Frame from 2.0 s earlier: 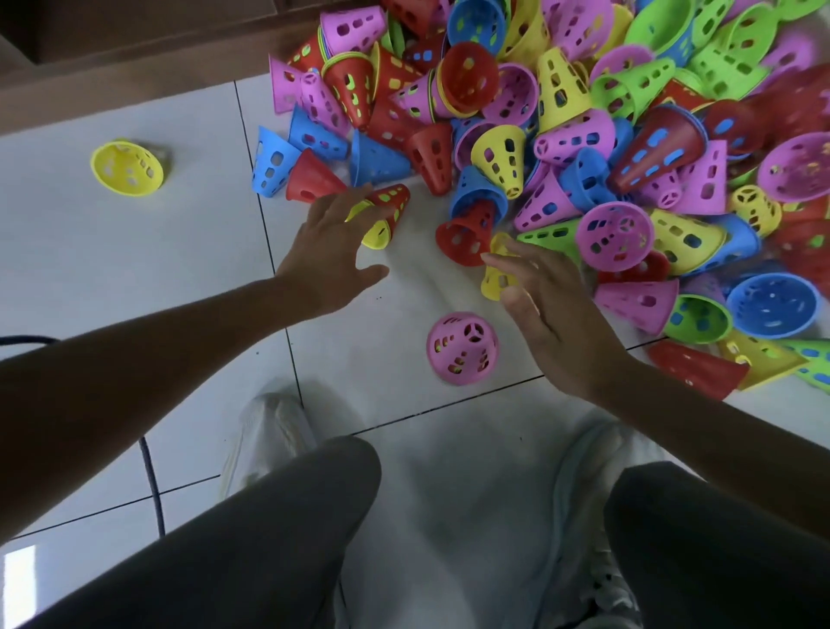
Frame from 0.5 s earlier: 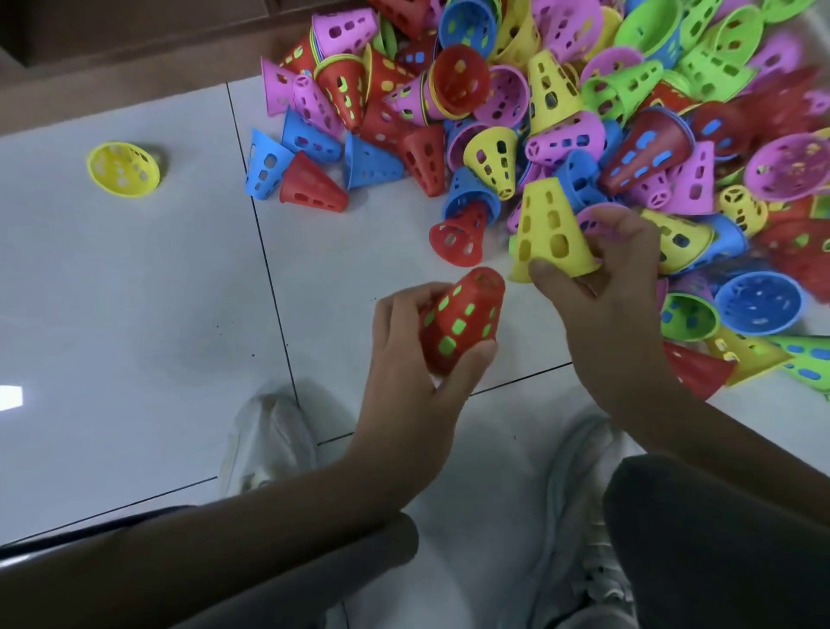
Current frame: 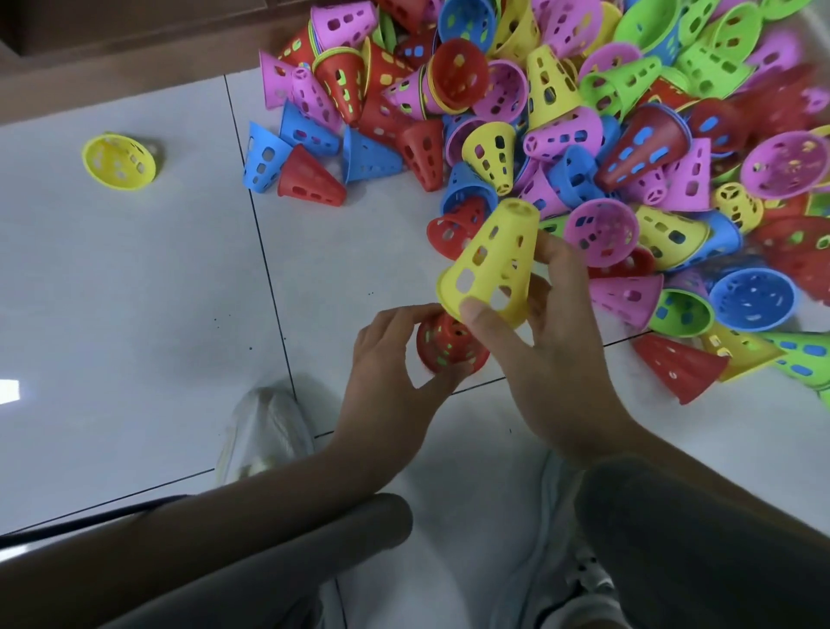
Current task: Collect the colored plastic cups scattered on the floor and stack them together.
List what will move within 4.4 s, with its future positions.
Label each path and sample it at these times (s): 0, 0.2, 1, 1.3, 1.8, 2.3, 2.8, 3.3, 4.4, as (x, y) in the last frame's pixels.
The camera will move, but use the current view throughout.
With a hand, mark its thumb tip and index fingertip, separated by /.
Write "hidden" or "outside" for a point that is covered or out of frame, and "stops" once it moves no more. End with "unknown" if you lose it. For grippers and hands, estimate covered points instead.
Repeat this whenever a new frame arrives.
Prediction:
red cup with green and yellow cups nested inside: (451, 344) (429, 346) hidden hidden hidden hidden hidden hidden hidden
yellow plastic cup: (493, 263) (475, 310) (454, 343) (454, 343) (454, 343) (454, 343) (454, 343) hidden hidden
red plastic cup: (309, 178) (309, 178) (309, 178) (309, 178) (325, 183) (405, 183) (477, 258) (467, 330) hidden
pink plastic cup: (602, 232) (602, 232) (602, 232) (602, 232) (590, 228) (591, 255) (557, 300) (536, 322) (455, 338)
left hand: (467, 363)/(442, 308) (460, 364)/(434, 309) (352, 232)/(340, 190) (311, 208)/(313, 142) (292, 192)/(310, 153) (416, 226)/(394, 189) (487, 291)/(466, 254) (481, 375)/(470, 294) (425, 255)/(423, 215)
right hand: (465, 300)/(513, 234) (446, 343)/(499, 272) (527, 293)/(545, 248) (555, 283)/(581, 198) (585, 262)/(590, 203) (582, 254)/(594, 230) (556, 290)/(562, 284) (524, 342)/(554, 284) (456, 363)/(470, 296)

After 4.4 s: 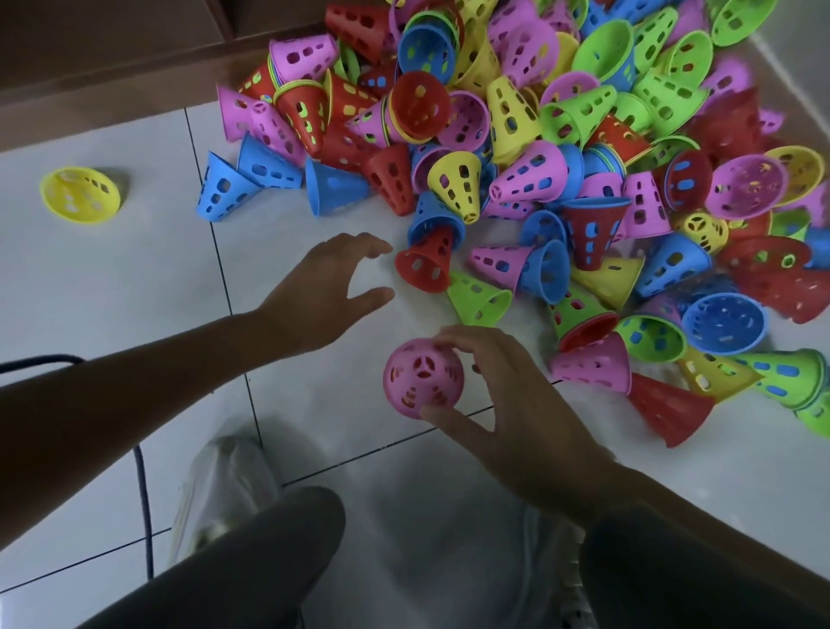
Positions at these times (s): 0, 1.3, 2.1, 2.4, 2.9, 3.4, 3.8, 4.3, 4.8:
red plastic cup: (427, 261) (415, 312) (417, 331) (420, 392) (419, 407) hidden hidden hidden hidden
blue plastic cup: (545, 271) (531, 275) (552, 293) (535, 302) (432, 299) (422, 377) stops
green plastic cup: (479, 301) (479, 301) (479, 301) (479, 301) (479, 301) (479, 301) (479, 301) (451, 322) (406, 296)
red cup with blue cup nested inside: (591, 230) (591, 230) (591, 230) (591, 230) (591, 230) (591, 230) (589, 247) (598, 247) (575, 262)
left hand: (391, 291)/(388, 248) (429, 283)/(413, 295) (435, 342)/(407, 260) (441, 405)/(432, 323) (438, 338)/(425, 275) (418, 415)/(415, 335) (389, 276)/(404, 280) (452, 281)/(467, 296) (430, 287)/(405, 272)
right hand: (419, 412)/(432, 338) (521, 301)/(526, 254) (572, 299)/(577, 272) (564, 306)/(579, 275) (479, 321)/(496, 272) (473, 371)/(476, 330) (575, 299)/(574, 259) (586, 298)/(589, 260) (583, 292)/(580, 259)

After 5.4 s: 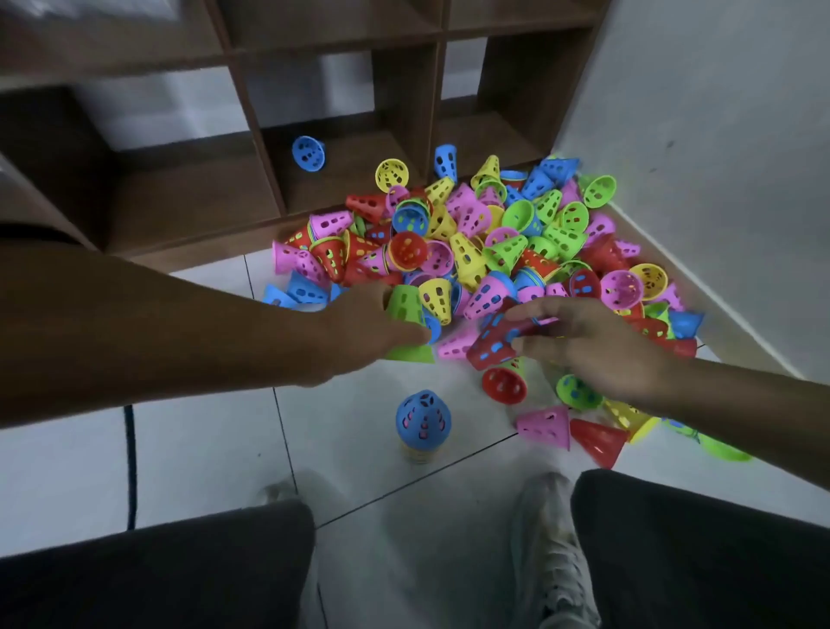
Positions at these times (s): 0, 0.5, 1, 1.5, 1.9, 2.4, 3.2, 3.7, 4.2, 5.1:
green plastic cup: (409, 324) (420, 411) (421, 425) (421, 425) (421, 425) hidden hidden hidden hidden hidden
red cup with blue cup nested inside: (503, 338) (494, 342) (437, 353) (440, 344) (427, 388) (422, 415) (422, 415) (422, 415) (422, 415) hidden
pink plastic cup: (545, 427) (545, 427) (545, 427) (545, 427) (545, 427) (545, 427) (545, 427) (519, 443) (457, 342) (421, 417)
blue plastic cup: (353, 301) (353, 301) (353, 301) (353, 301) (353, 301) (353, 301) (353, 301) (353, 301) (360, 305) (454, 358)
left hand: (433, 331)/(416, 311) (436, 415)/(421, 378) (350, 395)/(356, 358) (286, 372)/(290, 346) (336, 372)/(332, 349) (334, 340)/(329, 332) (382, 352)/(379, 343) (346, 304)/(346, 278) (347, 322)/(351, 288) (447, 370)/(473, 340)
right hand: (513, 343)/(504, 321) (511, 338)/(503, 318) (436, 392)/(459, 340) (447, 375)/(454, 340) (432, 423)/(440, 388) (462, 383)/(468, 363) (512, 424)/(525, 378) (544, 467)/(540, 443) (444, 377)/(476, 344) (519, 439)/(538, 401)

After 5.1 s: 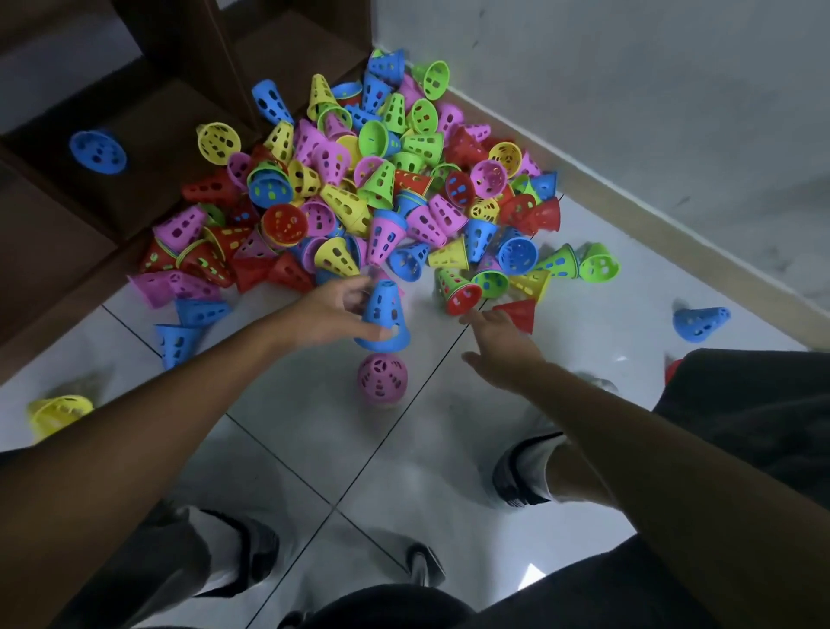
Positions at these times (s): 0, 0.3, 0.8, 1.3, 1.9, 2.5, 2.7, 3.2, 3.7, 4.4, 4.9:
blue plastic cup: (384, 316) (378, 362) (381, 377) (381, 377) (381, 377) (381, 377) (381, 377) (381, 377) (381, 377) hidden hidden
red plastic cup: (517, 314) (517, 314) (517, 314) (517, 314) (527, 317) (496, 309) (480, 292) (396, 280) (380, 319) (380, 380) (372, 383)
blue plastic cup: (700, 323) (700, 323) (700, 323) (700, 323) (700, 323) (662, 311) (645, 281) (545, 242) (457, 287) (435, 329) (384, 365)
red plastic cup: (673, 371) (673, 371) (673, 371) (673, 371) (673, 371) (658, 341) (645, 313) (562, 279) (490, 328) (474, 364) (427, 379)
left hand: (386, 337)/(394, 299) (375, 389)/(381, 350) (499, 337)/(480, 317) (611, 320)/(607, 310) (536, 330)/(546, 303) (489, 329)/(499, 308) (476, 315)/(494, 280) (392, 306)/(401, 252) (352, 337)/(361, 292) (385, 386)/(366, 360) (332, 376)/(334, 341)
right hand: (463, 352)/(464, 315) (477, 341)/(482, 308) (571, 318)/(580, 296) (688, 370)/(732, 354) (674, 319)/(729, 295) (676, 314)/(673, 299) (660, 279)/(656, 265) (567, 233)/(550, 222) (473, 272)/(459, 261) (446, 314)/(441, 293) (388, 357)/(384, 319)

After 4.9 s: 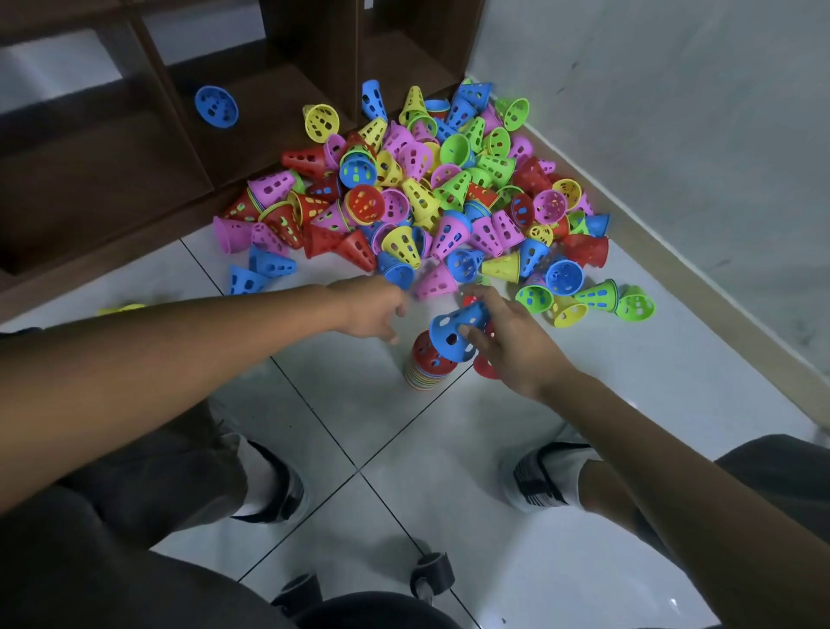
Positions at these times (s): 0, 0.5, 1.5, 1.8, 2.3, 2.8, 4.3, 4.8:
blue plastic cup: (458, 332) (436, 350) hidden hidden hidden hidden hidden hidden
red plastic cup: (488, 357) (486, 324) (436, 350) stops
yellow plastic cup: (123, 309) (123, 309) (123, 309) (123, 309) (123, 309) (128, 331) (363, 274) (469, 333)
blue plastic cup: (245, 281) (245, 281) (245, 281) (245, 281) (245, 281) (237, 289) (445, 244) (524, 318)
blue plastic cup: (271, 263) (271, 263) (271, 263) (271, 263) (271, 263) (260, 260) (481, 229) (560, 313)
left hand: (400, 337)/(403, 309) (378, 330)/(382, 307) (179, 230)/(178, 227) (118, 237)/(119, 235) (126, 278)/(124, 274) (115, 354)/(133, 310) (393, 291)/(368, 266) (474, 356)/(457, 309)
right hand: (465, 325)/(466, 292) (466, 307)/(480, 271) (423, 342)/(422, 301) (378, 296)/(382, 268) (267, 265)/(265, 238) (250, 278)/(251, 268) (481, 249)/(481, 258) (557, 335)/(556, 344)

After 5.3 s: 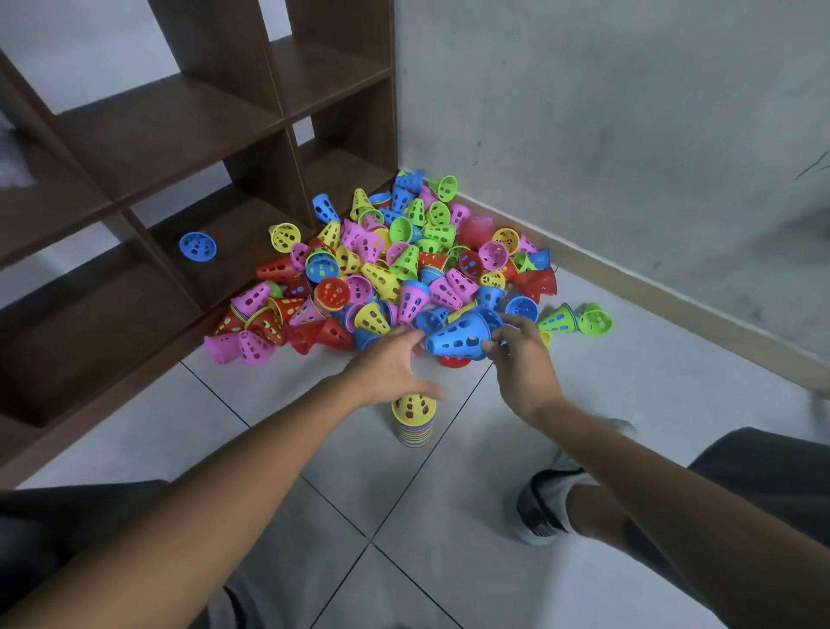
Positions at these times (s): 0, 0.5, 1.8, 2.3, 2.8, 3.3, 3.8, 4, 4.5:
blue plastic cup: (455, 337) (427, 336) (406, 330) (412, 399) stops
blue plastic cup: (486, 327) (466, 329) (409, 402) hidden hidden hidden hidden hidden hidden
blue plastic cup: (371, 345) (371, 345) (371, 345) (371, 345) (371, 345) (371, 345) (372, 348) (374, 353) (383, 392)
left hand: (452, 392)/(436, 347) (432, 348)/(427, 339) (404, 319)/(411, 326) (412, 410)/(411, 379) (385, 375)/(379, 365) (367, 368)/(365, 339) (362, 360)/(360, 326) (359, 364)/(361, 343) (393, 367)/(382, 366)
right hand: (489, 342)/(490, 352) (456, 349)/(473, 319) (433, 368)/(446, 356) (481, 369)/(487, 349) (470, 373)/(473, 354) (456, 366)/(453, 340) (448, 354)/(445, 327) (448, 358)/(442, 342) (441, 353)/(440, 350)

